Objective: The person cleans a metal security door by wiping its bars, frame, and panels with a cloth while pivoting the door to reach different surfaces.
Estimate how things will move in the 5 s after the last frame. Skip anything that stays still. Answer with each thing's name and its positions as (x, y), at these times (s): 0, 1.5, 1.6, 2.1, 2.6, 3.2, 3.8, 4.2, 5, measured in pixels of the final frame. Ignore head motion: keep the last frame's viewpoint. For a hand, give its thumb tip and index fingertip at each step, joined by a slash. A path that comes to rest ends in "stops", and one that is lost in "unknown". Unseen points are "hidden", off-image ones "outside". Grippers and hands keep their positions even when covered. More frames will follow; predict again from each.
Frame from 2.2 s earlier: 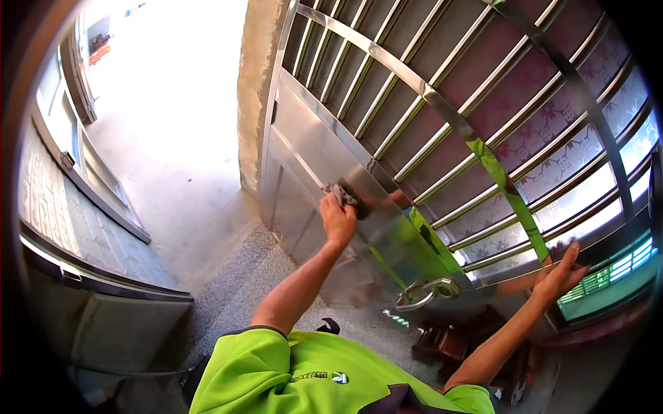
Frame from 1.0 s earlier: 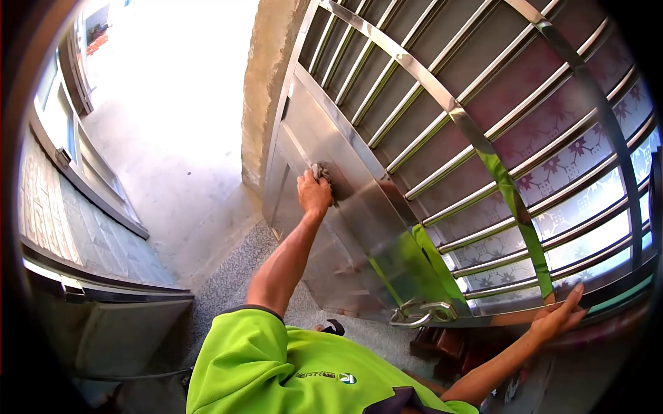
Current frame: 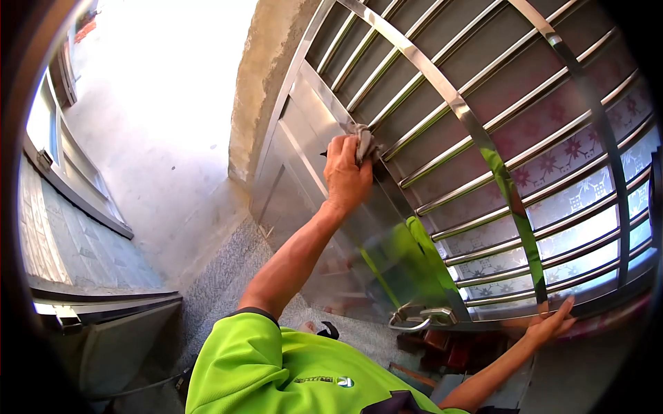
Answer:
gray cleaning cloth: (362, 143) (347, 213) (314, 209) (318, 204) (318, 205) (302, 192) (303, 178) (373, 251) (380, 209)
barred steel security door: (448, 171) (444, 170) (445, 169) (441, 171) (440, 171) (441, 170) (437, 178) (440, 194) (452, 200)
left hand: (365, 151)/(359, 135) (344, 221)/(341, 208) (315, 215)/(310, 207) (336, 197)/(320, 197) (336, 198)/(321, 197) (306, 193)/(300, 187) (315, 180)/(310, 179) (379, 268)/(380, 252) (382, 213)/(372, 200)

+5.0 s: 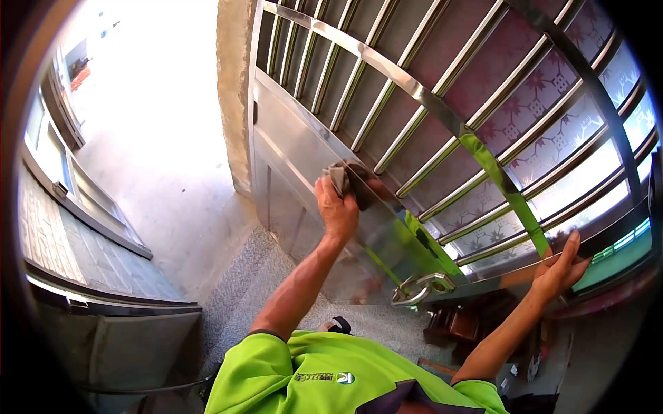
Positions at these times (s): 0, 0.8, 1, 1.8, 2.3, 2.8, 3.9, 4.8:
gray cleaning cloth: (341, 178) (271, 114) (309, 133) (354, 151) (452, 280) (422, 219) (255, 397) (295, 404)
barred steel security door: (406, 151) (388, 136) (390, 136) (409, 143) (443, 165) (494, 194) (413, 155) (419, 121)
left hand: (343, 181)/(331, 171) (281, 121)/(275, 120) (316, 144)/(306, 131) (356, 167)/(354, 143) (435, 288)/(451, 275) (423, 230)/(424, 213) (254, 388)/(253, 388) (282, 397)/(278, 395)
right hand: (577, 231)/(588, 230) (578, 231)/(590, 232) (580, 230)/(593, 234) (576, 230)/(591, 231) (579, 230)/(587, 227) (576, 230)/(588, 224) (561, 168)/(572, 169) (554, 165)/(558, 154)

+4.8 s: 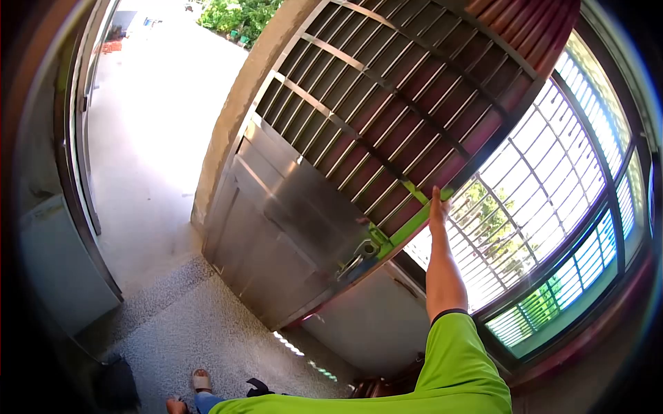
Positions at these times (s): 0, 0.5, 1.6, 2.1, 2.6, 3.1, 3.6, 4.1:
gray cleaning cloth: (195, 413) outside (268, 274) (274, 286) (255, 250) (277, 277) (293, 278) (332, 187)
barred steel security door: (347, 160) (360, 179) (339, 190) (336, 190) (340, 187) (342, 180) (364, 175) (403, 177)
left hand: (181, 400)/(177, 397) outside (277, 282)/(268, 277) (276, 285)/(273, 284) (258, 250)/(255, 252) (283, 281)/(280, 279) (299, 282)/(298, 277) (332, 193)/(332, 180)
right hand: (433, 183)/(443, 186) (432, 199)/(437, 197) (431, 210)/(427, 205) (421, 227)/(445, 218) (437, 227)/(454, 219) (416, 225)/(439, 212) (423, 217)/(421, 201) (415, 215)/(420, 221)

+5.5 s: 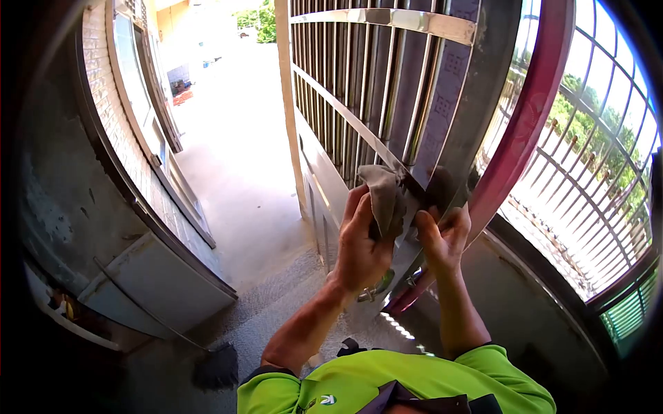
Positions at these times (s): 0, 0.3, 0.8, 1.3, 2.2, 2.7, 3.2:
gray cleaning cloth: (382, 198) (391, 253) (335, 277) (347, 262) (346, 239) (356, 194) (384, 223)
barred steel security door: (363, 145) (376, 151) (364, 164) (351, 161) (357, 149) (364, 145) (368, 137)
left hand: (400, 216)/(394, 191) (384, 271)/(395, 252) (343, 287)/(337, 263) (345, 272)/(344, 248) (353, 246)/(349, 234) (358, 202)/(354, 184) (380, 235)/(384, 217)
right hand: (415, 206)/(437, 189) (433, 202)/(444, 194) (379, 256)/(399, 204) (384, 246)/(399, 215) (431, 244)/(440, 241) (452, 220)/(457, 220) (456, 212)/(462, 213)

